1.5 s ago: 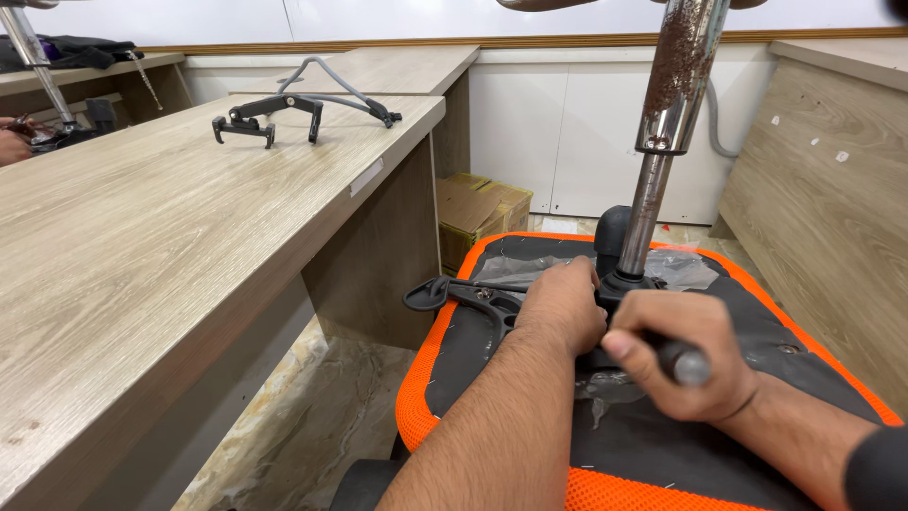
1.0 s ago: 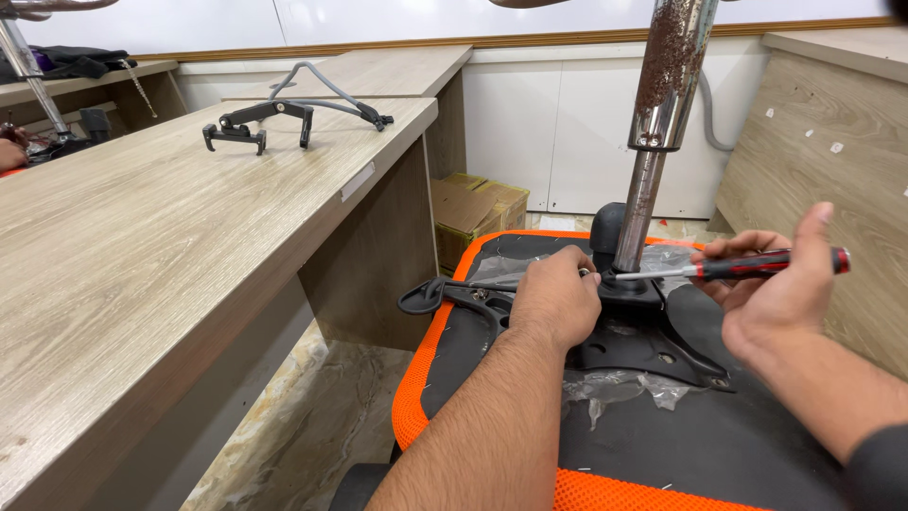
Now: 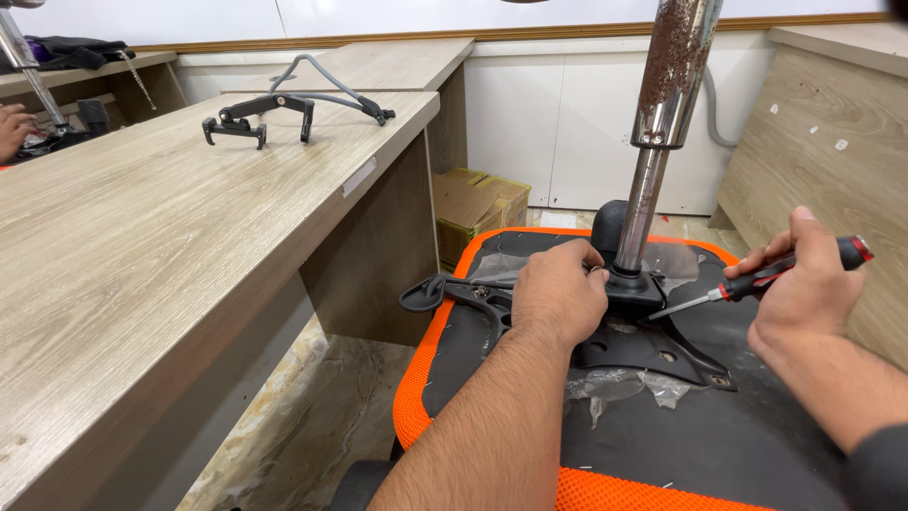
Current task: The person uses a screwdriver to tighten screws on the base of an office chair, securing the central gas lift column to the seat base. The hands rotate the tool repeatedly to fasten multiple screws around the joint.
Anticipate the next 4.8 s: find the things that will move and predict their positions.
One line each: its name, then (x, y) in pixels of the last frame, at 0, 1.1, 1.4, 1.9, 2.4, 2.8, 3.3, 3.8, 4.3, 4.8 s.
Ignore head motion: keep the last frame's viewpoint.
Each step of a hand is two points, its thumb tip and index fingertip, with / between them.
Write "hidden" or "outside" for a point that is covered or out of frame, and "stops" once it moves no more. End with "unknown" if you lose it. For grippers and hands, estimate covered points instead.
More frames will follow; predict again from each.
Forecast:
red and black screwdriver: (759, 281) (760, 262) (752, 266) (767, 268) (750, 289) (726, 298) (757, 248) (770, 250) (782, 251) (761, 282)
left hand: (603, 277)/(598, 271) (601, 274)/(603, 261) (608, 290)/(608, 266) (607, 269)/(601, 258) (616, 275)/(607, 270) (611, 261)/(600, 263) (607, 285)/(596, 254) (601, 261)/(598, 251) (583, 250)/(577, 251) (587, 265)/(578, 255)
right hand: (812, 217)/(788, 251) (852, 201)/(780, 240) (836, 197)/(770, 240) (881, 229)/(780, 254) (793, 240)/(774, 263) (723, 256)/(710, 261) (808, 223)/(847, 225) (823, 229)/(861, 222) (829, 225)/(874, 215) (806, 262)/(846, 276)

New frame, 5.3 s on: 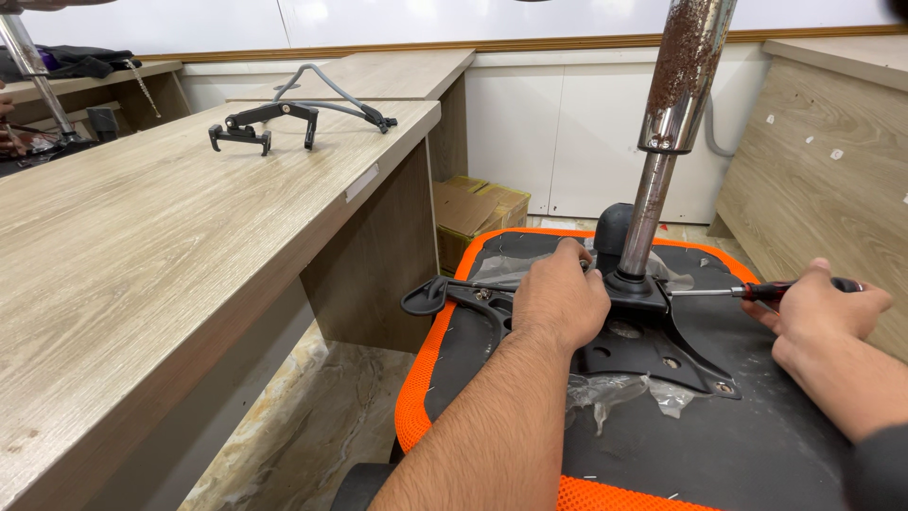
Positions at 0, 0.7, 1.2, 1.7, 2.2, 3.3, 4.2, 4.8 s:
red and black screwdriver: (763, 291) (777, 274) (775, 266) (782, 277) (769, 294) (734, 304) (714, 303) (744, 269)
left hand: (594, 275)/(582, 261) (591, 268)/(588, 262) (597, 269)/(592, 265) (592, 268)/(583, 258) (589, 273)/(580, 263) (618, 274)/(597, 276) (626, 280)/(609, 284) (611, 276)/(603, 270)
right hand: (815, 267)/(843, 283) (830, 258)/(871, 251) (815, 224)/(860, 208) (830, 240)/(871, 244) (812, 258)/(860, 267) (749, 238)/(743, 248) (710, 252)/(700, 243) (782, 202)/(745, 220)

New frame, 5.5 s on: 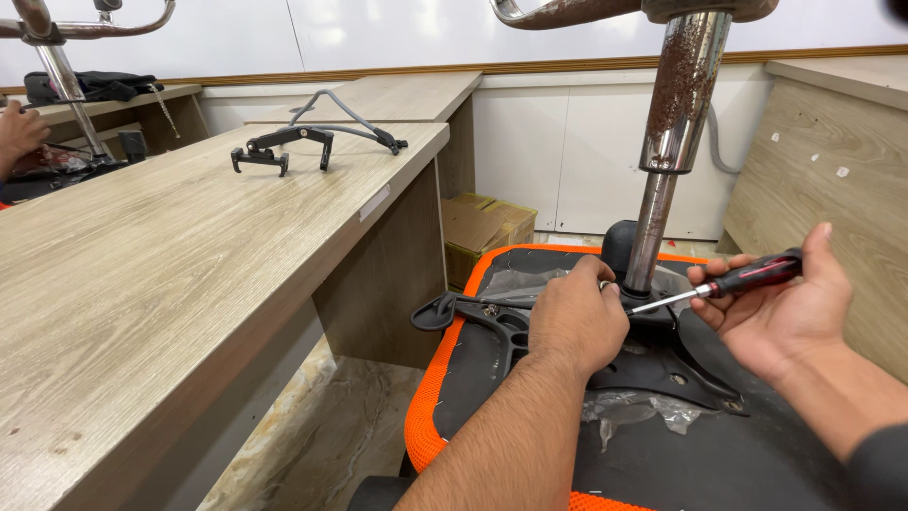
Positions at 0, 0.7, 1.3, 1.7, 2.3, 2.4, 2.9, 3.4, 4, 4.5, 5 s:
red and black screwdriver: (726, 284) (743, 284) (737, 284) (726, 275) (733, 273) (738, 269) (731, 271) (732, 276) (710, 278) (704, 286) (717, 280)
left hand: (611, 290)/(605, 282) (621, 296)/(607, 292) (622, 295)/(617, 297) (628, 307)/(616, 295) (631, 300)/(621, 288) (640, 305)/(626, 293) (653, 330)/(630, 309) (612, 278)/(600, 276) (613, 291)/(589, 282) (615, 295)/(594, 289) (622, 295)/(600, 285)
right hand: (846, 234)/(749, 262) (842, 232)/(754, 260) (832, 234)/(742, 257) (767, 239)/(742, 250) (757, 231)/(754, 246) (758, 232)/(763, 241) (750, 237)/(770, 225) (752, 247)/(771, 235) (733, 256)/(740, 243) (722, 264)/(725, 246) (744, 253)/(741, 241)

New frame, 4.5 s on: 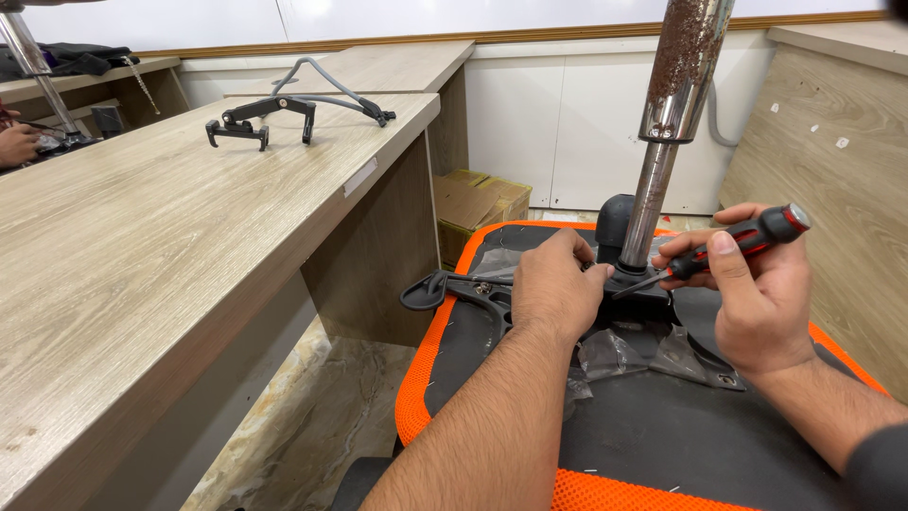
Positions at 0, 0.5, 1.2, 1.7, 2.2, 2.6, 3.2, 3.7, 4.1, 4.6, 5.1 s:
red and black screwdriver: (701, 260) (715, 253) (744, 248) (722, 258) (745, 245) (731, 238) (809, 210) (857, 230) (839, 251) stops
left hand: (609, 271)/(587, 265) (616, 270)/(593, 260) (643, 316)/(621, 293) (644, 321)/(629, 299) (637, 297)/(622, 274) (617, 282)/(602, 262) (615, 275)/(604, 262) (621, 274)/(607, 261) (621, 273)/(608, 260) (624, 274)/(612, 261) (631, 277)/(619, 262)
right hand: (720, 237)/(724, 218) (744, 225)/(741, 213) (784, 209)/(782, 209) (736, 234)/(749, 216) (788, 208)/(781, 201) (775, 203)/(753, 210) (844, 152)/(838, 164) (863, 170)/(838, 202) (838, 194)/(834, 209) (841, 189)/(836, 210) (835, 194)/(835, 208)

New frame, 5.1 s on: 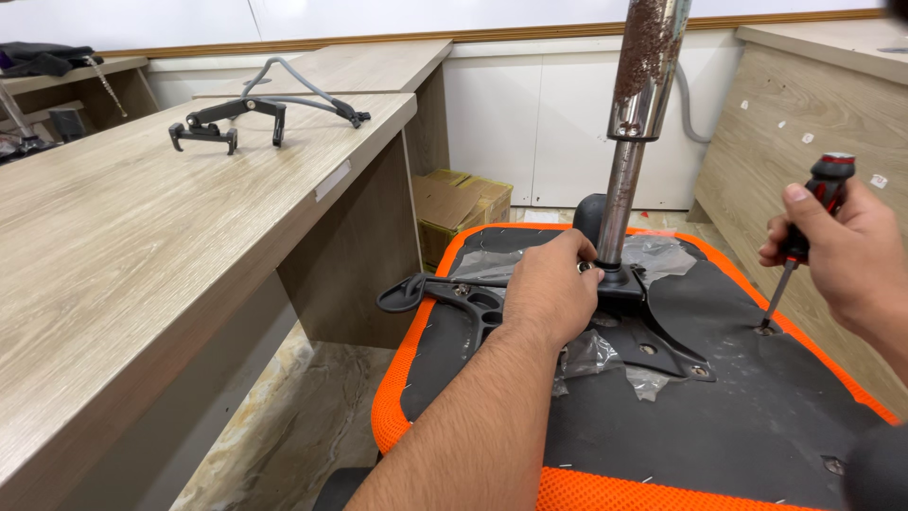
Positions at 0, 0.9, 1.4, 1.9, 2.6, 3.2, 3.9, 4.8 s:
right hand: (791, 190)/(792, 203) (827, 176)/(807, 185) (792, 176)/(792, 188) (855, 158)/(792, 200) (896, 162)/(814, 208) (788, 189)/(805, 194) (793, 188)/(771, 199) (759, 172)/(788, 188)

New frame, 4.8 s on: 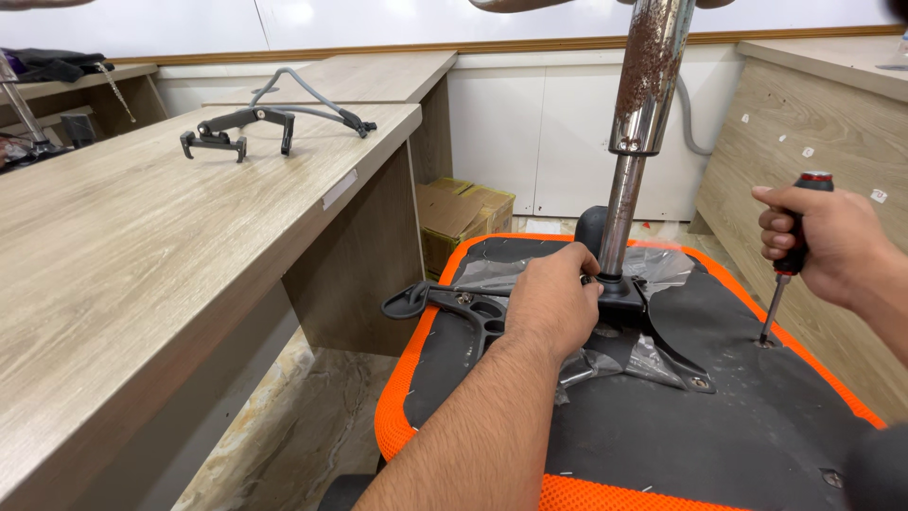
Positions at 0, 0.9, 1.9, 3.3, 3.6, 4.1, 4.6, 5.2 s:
red and black screwdriver: (789, 260) (797, 261) (799, 265) (791, 248) (800, 316) (826, 337) (835, 347) (835, 341)
right hand: (760, 186)/(789, 202) (777, 180)/(800, 205) (765, 190)/(807, 218) (749, 166)/(793, 198) (737, 219)/(778, 244) (765, 225)/(810, 256) (788, 239)/(822, 271) (817, 203)/(834, 236)

